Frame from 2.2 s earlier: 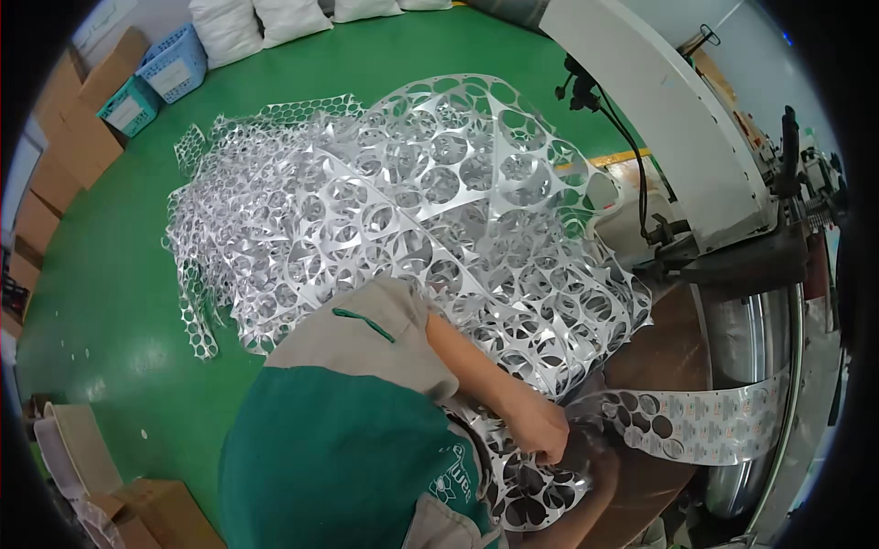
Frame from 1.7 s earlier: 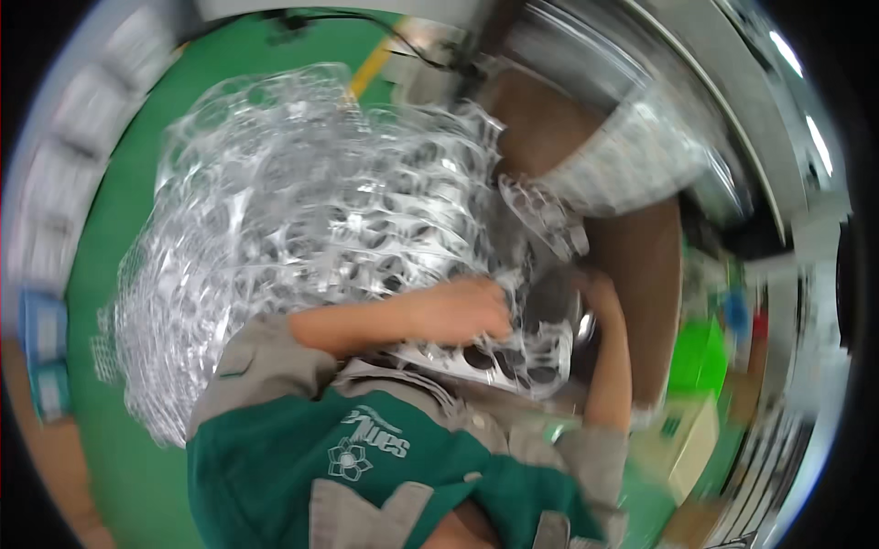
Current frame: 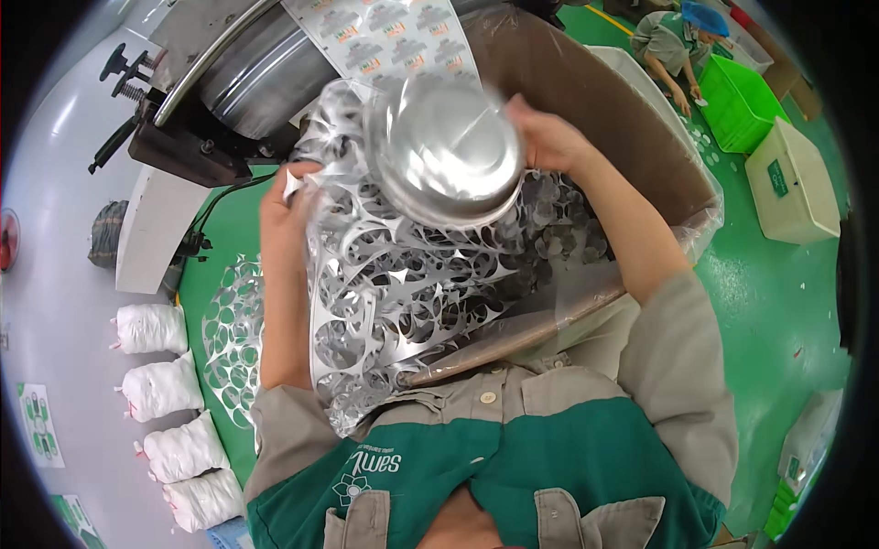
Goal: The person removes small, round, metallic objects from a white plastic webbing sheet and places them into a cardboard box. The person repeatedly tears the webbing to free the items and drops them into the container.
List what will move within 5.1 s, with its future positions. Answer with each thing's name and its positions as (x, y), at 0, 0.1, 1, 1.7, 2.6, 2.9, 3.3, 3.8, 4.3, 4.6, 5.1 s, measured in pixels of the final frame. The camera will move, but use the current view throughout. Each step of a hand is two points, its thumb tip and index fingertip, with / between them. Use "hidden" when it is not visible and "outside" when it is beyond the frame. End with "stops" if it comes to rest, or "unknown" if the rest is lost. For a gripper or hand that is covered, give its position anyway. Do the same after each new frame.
stainless steel bowl: (444, 151) (511, 212) (516, 175) (533, 208) (546, 216) (518, 211) (493, 152) (548, 244) (541, 229) (540, 233) (544, 238)
perforated silver-white foil webbing: (385, 281) (375, 277) (321, 289) (384, 233) (320, 218) (320, 220) (328, 209) (436, 221) (422, 229) (427, 235) (424, 248)
left hand: (319, 187)/(319, 181) (313, 196)/(311, 185) (417, 278)/(438, 272) (388, 273)/(398, 270) (381, 263)/(396, 254) (380, 267)/(400, 255) (386, 264)/(399, 244) (396, 251)/(404, 225) (383, 229)/(399, 196) (384, 229)/(399, 191) (383, 244)/(401, 207)
right hand: (522, 113)/(503, 118) (502, 189)/(512, 171) (539, 152)/(554, 160) (528, 188)/(532, 182) (529, 215)/(535, 188) (523, 225)/(523, 205) (502, 160)/(518, 139) (557, 261)/(568, 240) (552, 253)/(562, 226) (551, 256)/(564, 233) (550, 255)/(566, 237)

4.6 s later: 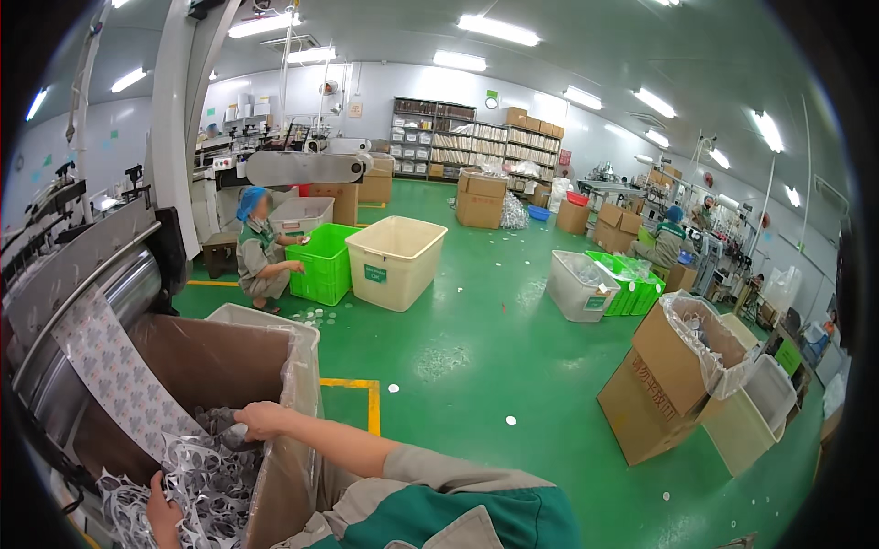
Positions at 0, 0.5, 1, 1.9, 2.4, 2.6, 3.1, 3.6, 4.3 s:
stainless steel bowl: (236, 435) (241, 437) (224, 435) (159, 411) (244, 433) (228, 429) (197, 395) (227, 431) (161, 318)
perforated silver-white foil webbing: (192, 494) (196, 499) (170, 488) (144, 538) (144, 530) (143, 530) (189, 504) (194, 511) (179, 536)
left hand: (167, 505)/(156, 471) (173, 511)/(163, 478) (178, 519)/(166, 485) (181, 506)/(174, 483) (184, 500)/(179, 480) (184, 504)/(180, 483) (146, 443)/(123, 429) (199, 482)/(186, 467) (159, 447)/(145, 440)
right hand: (251, 441)/(247, 425) (252, 443)/(250, 426) (243, 437)/(244, 422) (153, 367)/(151, 376) (220, 444)/(212, 435) (213, 429)/(211, 426) (184, 397)/(180, 387) (216, 437)/(225, 432) (191, 296)/(176, 294)

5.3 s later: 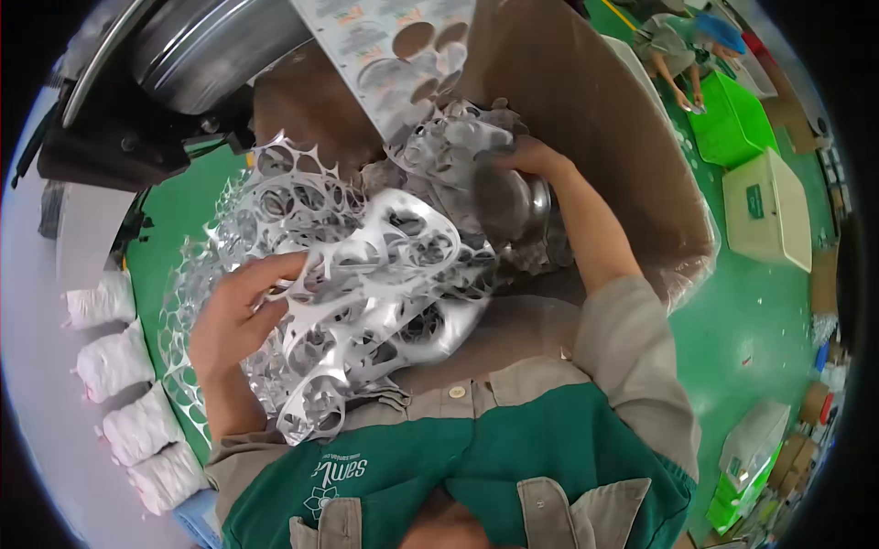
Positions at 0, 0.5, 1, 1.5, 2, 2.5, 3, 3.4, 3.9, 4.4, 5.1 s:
stainless steel bowl: (508, 203) (482, 143) (426, 156) (495, 215) (495, 202) (491, 206) (491, 210) (487, 214) (468, 133) (490, 190) (467, 176)
perforated silver-white foil webbing: (323, 281) (279, 316) (278, 321) (274, 303) (273, 313) (291, 310) (297, 298) (304, 285) (326, 286) (362, 250) (324, 270)
left hand: (297, 315)/(327, 271) (387, 357)/(389, 349) (343, 379)/(351, 357) (337, 267)/(339, 260) (355, 268)/(352, 264) (311, 164)/(269, 160) (295, 123)/(274, 112) (302, 120)/(282, 98) (325, 164)/(319, 156) (321, 160)/(315, 158) (324, 150)/(314, 156)
right hand: (497, 166)/(509, 150) (531, 80)/(493, 77) (470, 95)/(451, 97) (486, 201)/(477, 186) (505, 192)/(517, 186) (500, 194)/(494, 178) (499, 202)/(493, 188) (496, 206)/(489, 189) (524, 97)/(479, 71) (479, 179)/(485, 166) (463, 170)/(462, 148)

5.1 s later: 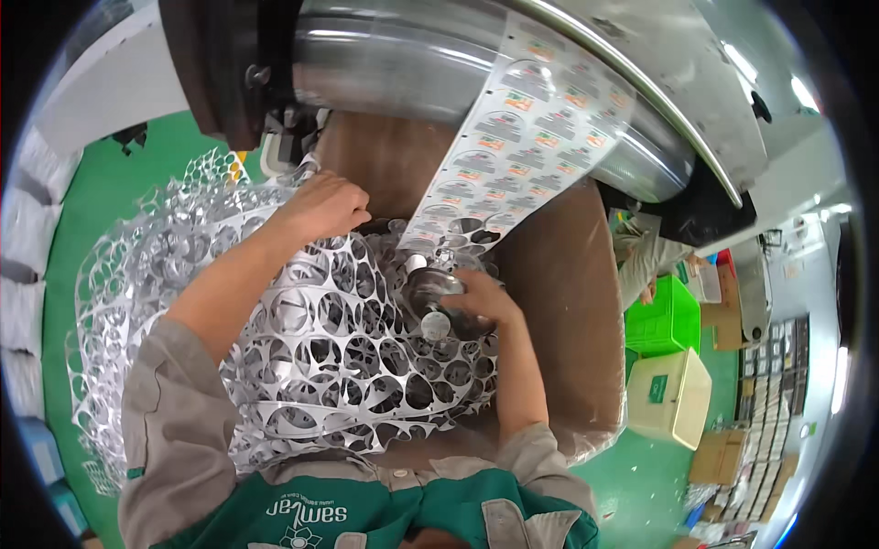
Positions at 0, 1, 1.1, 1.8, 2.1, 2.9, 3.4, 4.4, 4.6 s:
stainless steel bowl: (448, 303) (487, 230) (468, 294) hidden hidden (437, 297) (444, 324) (442, 322) (462, 302)
perforated silver-white foil webbing: (295, 323) (286, 334) (280, 326) (186, 325) (168, 376) (277, 326) (286, 331) (288, 334) (279, 328)
left hand: (361, 215)/(347, 213) (372, 215)/(356, 214) (369, 212)/(354, 211) (383, 210)/(373, 205) (383, 208)/(374, 197) (369, 209)/(354, 207) stops
right hand: (450, 299)/(455, 277) (517, 287)/(522, 266) (481, 300)/(493, 291) (449, 332)/(452, 322) (441, 292)/(436, 282) (490, 301)/(483, 269) (450, 314)/(454, 306) (449, 313)/(455, 301) (502, 297)/(497, 278)

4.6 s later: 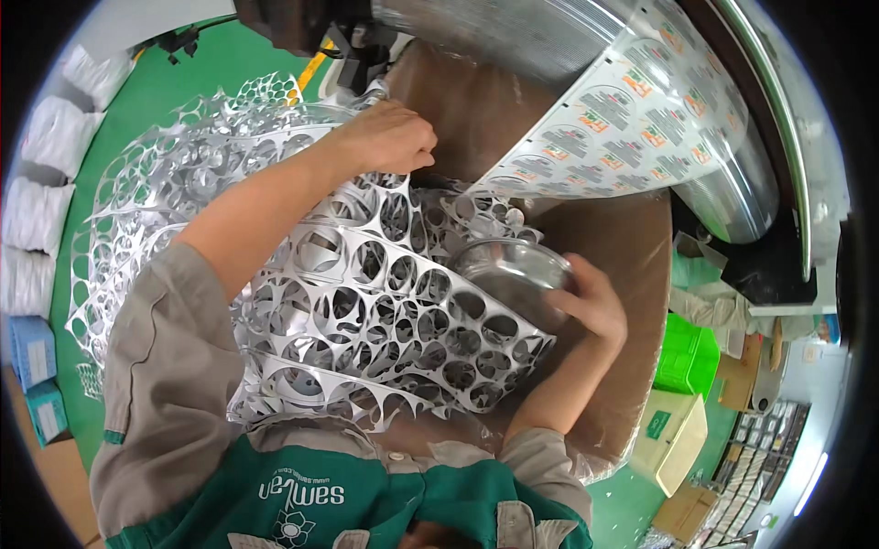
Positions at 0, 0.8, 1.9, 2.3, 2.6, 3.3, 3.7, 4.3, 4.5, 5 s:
stainless steel bowl: (508, 288) (482, 284) (489, 295) (487, 291) (485, 289) (604, 263) (499, 288) (486, 284) (483, 280) (536, 301)
right hand: (553, 296)/(552, 272) (504, 276)/(514, 274) (496, 289)/(513, 282) (492, 287)/(510, 283) (492, 283)/(509, 281) (592, 271)/(582, 252) (514, 285)/(524, 292) (507, 274)/(525, 284) (507, 272)/(523, 281) (558, 288)/(561, 280)

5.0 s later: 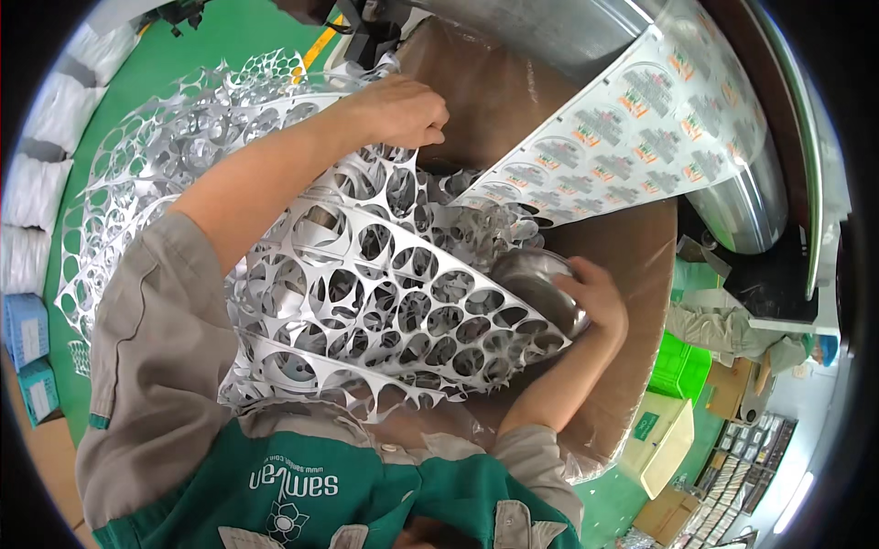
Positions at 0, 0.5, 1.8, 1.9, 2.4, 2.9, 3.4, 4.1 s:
stainless steel bowl: (536, 292) (487, 283) (502, 237) (483, 265) (469, 255) (491, 263) (478, 270) (496, 269)
perforated silver-white foil webbing: (302, 247) (290, 246) (302, 235) (300, 241) (345, 258) (296, 240) (293, 241) (276, 238)
right hand: (558, 281)/(562, 273) (489, 277)/(505, 273) (526, 250)/(534, 255) (495, 267)/(515, 268) (477, 249)/(496, 253) (544, 297)/(533, 263) (497, 265)/(510, 272) (509, 263)/(519, 260)

